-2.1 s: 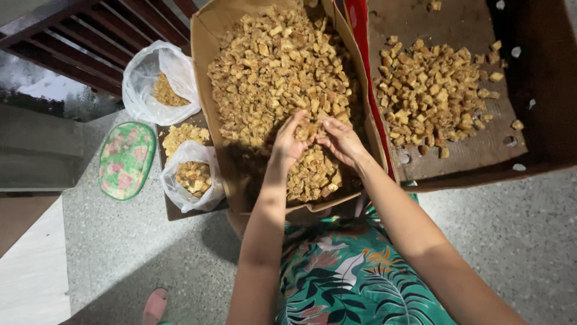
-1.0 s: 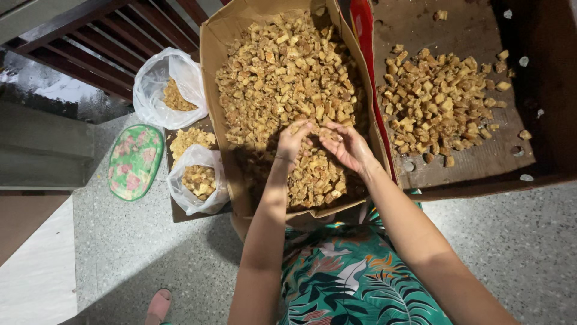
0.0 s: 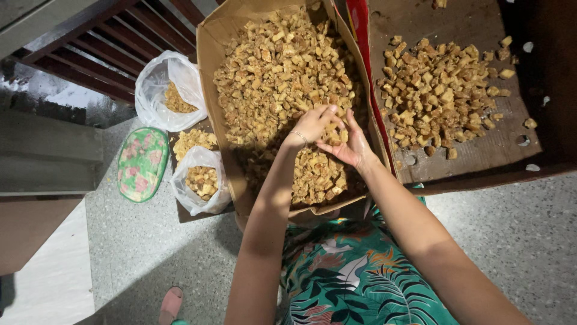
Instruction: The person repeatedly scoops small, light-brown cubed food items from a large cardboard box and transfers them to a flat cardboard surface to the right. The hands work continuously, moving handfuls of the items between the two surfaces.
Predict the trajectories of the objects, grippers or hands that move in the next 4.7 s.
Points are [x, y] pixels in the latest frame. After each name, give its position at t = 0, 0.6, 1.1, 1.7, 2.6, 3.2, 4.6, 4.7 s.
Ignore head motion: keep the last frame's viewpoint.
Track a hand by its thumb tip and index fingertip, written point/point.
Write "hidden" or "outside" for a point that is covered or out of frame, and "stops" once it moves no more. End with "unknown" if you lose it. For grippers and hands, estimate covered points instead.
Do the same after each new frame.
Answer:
handful of light-brown food cubes: [334, 135] [331, 137] [335, 130] [336, 130] [330, 146] [328, 146] hidden hidden
left hand: [335, 104]/[340, 112] [330, 123]/[325, 116] [317, 100]/[326, 104] [309, 108]/[313, 102] [323, 134]/[325, 120] [322, 132]/[323, 119] [334, 116]/[312, 88] [330, 123]/[311, 102]
right hand: [351, 110]/[327, 116] [337, 120]/[328, 120] [346, 116]/[329, 115] [346, 115]/[330, 114] [332, 120]/[320, 125] [331, 123]/[319, 127] [385, 96]/[386, 85] [358, 105]/[356, 98]

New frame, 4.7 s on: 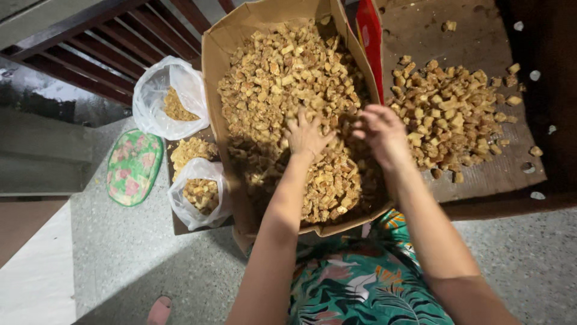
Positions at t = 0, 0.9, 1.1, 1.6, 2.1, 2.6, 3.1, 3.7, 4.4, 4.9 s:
handful of light-brown food cubes: hidden [336, 142] [337, 142] [346, 135] [345, 140] [345, 139] [342, 145] [353, 148] [349, 139] [424, 92]
left hand: [339, 132]/[320, 110] [333, 112]/[340, 115] [325, 118]/[334, 115] [320, 155]/[315, 141] [339, 118]/[341, 115] [316, 109]/[322, 104] [337, 118]/[341, 100] [355, 147]/[359, 135] [317, 133]/[327, 119] [313, 138]/[301, 119]
right hand: [369, 117]/[367, 110] [347, 126]/[327, 119] [349, 127]/[326, 118] [365, 122]/[343, 110] [360, 125]/[335, 118] [363, 122]/[339, 115] [358, 125]/[332, 120] [358, 124]/[336, 121] [365, 122]/[341, 116] [440, 67]/[428, 66]

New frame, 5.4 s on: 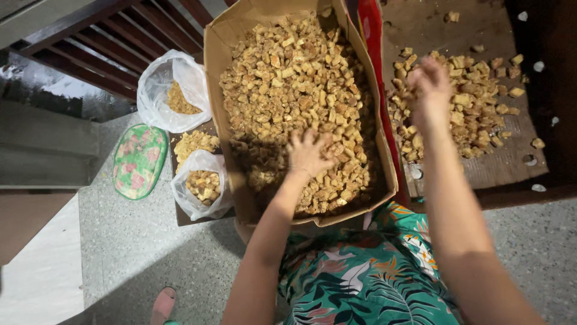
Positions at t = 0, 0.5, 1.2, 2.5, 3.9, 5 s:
left hand: [340, 162]/[329, 135] [327, 151]/[319, 135] [325, 100]/[341, 100] [328, 130]/[327, 126] [289, 121]/[289, 114] [311, 162]/[294, 146]
right hand: [413, 75]/[421, 59] [352, 121]/[354, 116] [352, 115]/[326, 109] [361, 114]/[336, 104] [362, 109]/[333, 109] [343, 111]/[339, 110]

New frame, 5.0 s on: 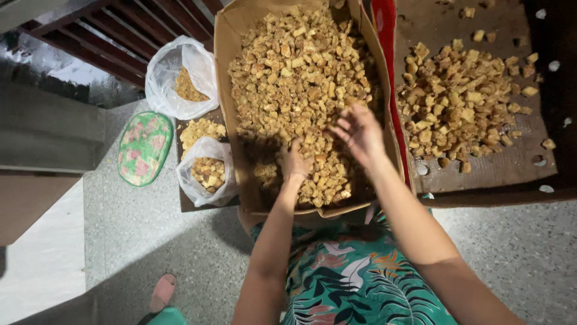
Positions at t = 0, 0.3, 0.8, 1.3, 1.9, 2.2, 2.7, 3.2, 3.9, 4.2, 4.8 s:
handful of light-brown food cubes: hidden [338, 137] [351, 127] [362, 121] [357, 122] [358, 122] [365, 119] hidden hidden hidden hidden
handful of light-brown food cubes: hidden hidden hidden hidden hidden hidden hidden hidden hidden [328, 117] [345, 136]
left hand: [319, 158]/[302, 141] [334, 122]/[332, 117] [341, 102]/[350, 103] [354, 176]/[342, 147] [347, 108]/[350, 110] [354, 97]/[359, 102] [277, 105]/[266, 96] [291, 145]/[272, 116] [311, 146]/[299, 130] [308, 127]/[301, 122] [337, 119]/[337, 106]
right hand: [356, 108]/[351, 106] [353, 112]/[330, 115] [369, 113]/[342, 108] [380, 109]/[360, 98] [376, 111]/[348, 102] [376, 110]/[350, 105] [378, 96]/[363, 102] [492, 14]/[520, 12] [322, 131]/[327, 107] [331, 115]/[328, 111] [356, 114]/[340, 123]

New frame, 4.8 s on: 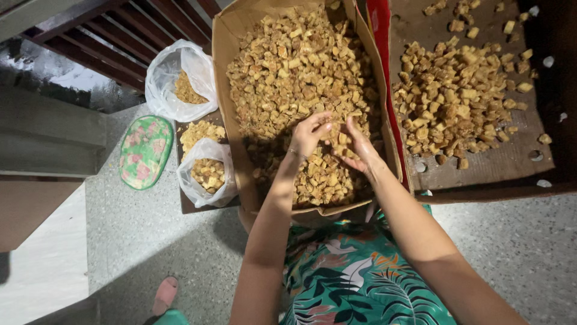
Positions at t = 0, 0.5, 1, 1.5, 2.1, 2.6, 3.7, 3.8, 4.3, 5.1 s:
handful of light-brown food cubes: [339, 140] [338, 138] [339, 139] [340, 137] [350, 132] [358, 131] [355, 122] [358, 120] [358, 123] [338, 136]
left hand: [330, 123]/[330, 111] [335, 124]/[330, 110] [333, 121]/[330, 112] [332, 119]/[337, 119] [334, 128]/[335, 121] [353, 118]/[364, 112] [208, 144]/[204, 135] [204, 153]/[200, 146] [314, 144]/[320, 137] [325, 130]/[326, 117]
right hand: [349, 119]/[334, 128] [342, 124]/[337, 123] [346, 122]/[338, 122] [348, 122]/[339, 123] [380, 111]/[344, 108] [387, 112]/[345, 109] [374, 107]/[356, 106] [377, 107]/[360, 105] [377, 109]/[358, 106] [333, 133]/[330, 128]

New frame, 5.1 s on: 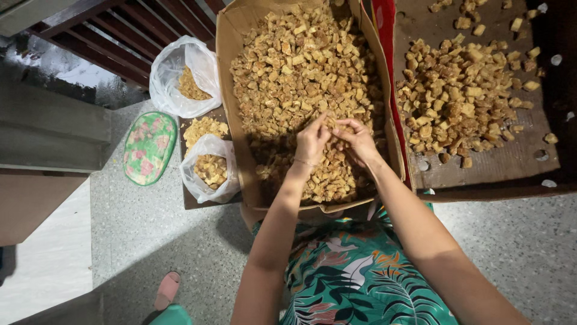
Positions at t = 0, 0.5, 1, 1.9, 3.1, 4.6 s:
left hand: [328, 126]/[329, 114] [333, 122]/[333, 115] [333, 132]/[329, 112] [337, 129]/[340, 124] [305, 135]/[293, 114] [344, 126]/[345, 118]
right hand: [336, 129]/[333, 125] [338, 127]/[334, 124] [342, 129]/[339, 120] [357, 114]/[349, 117] [461, 39]/[475, 33] [354, 116]/[335, 119]

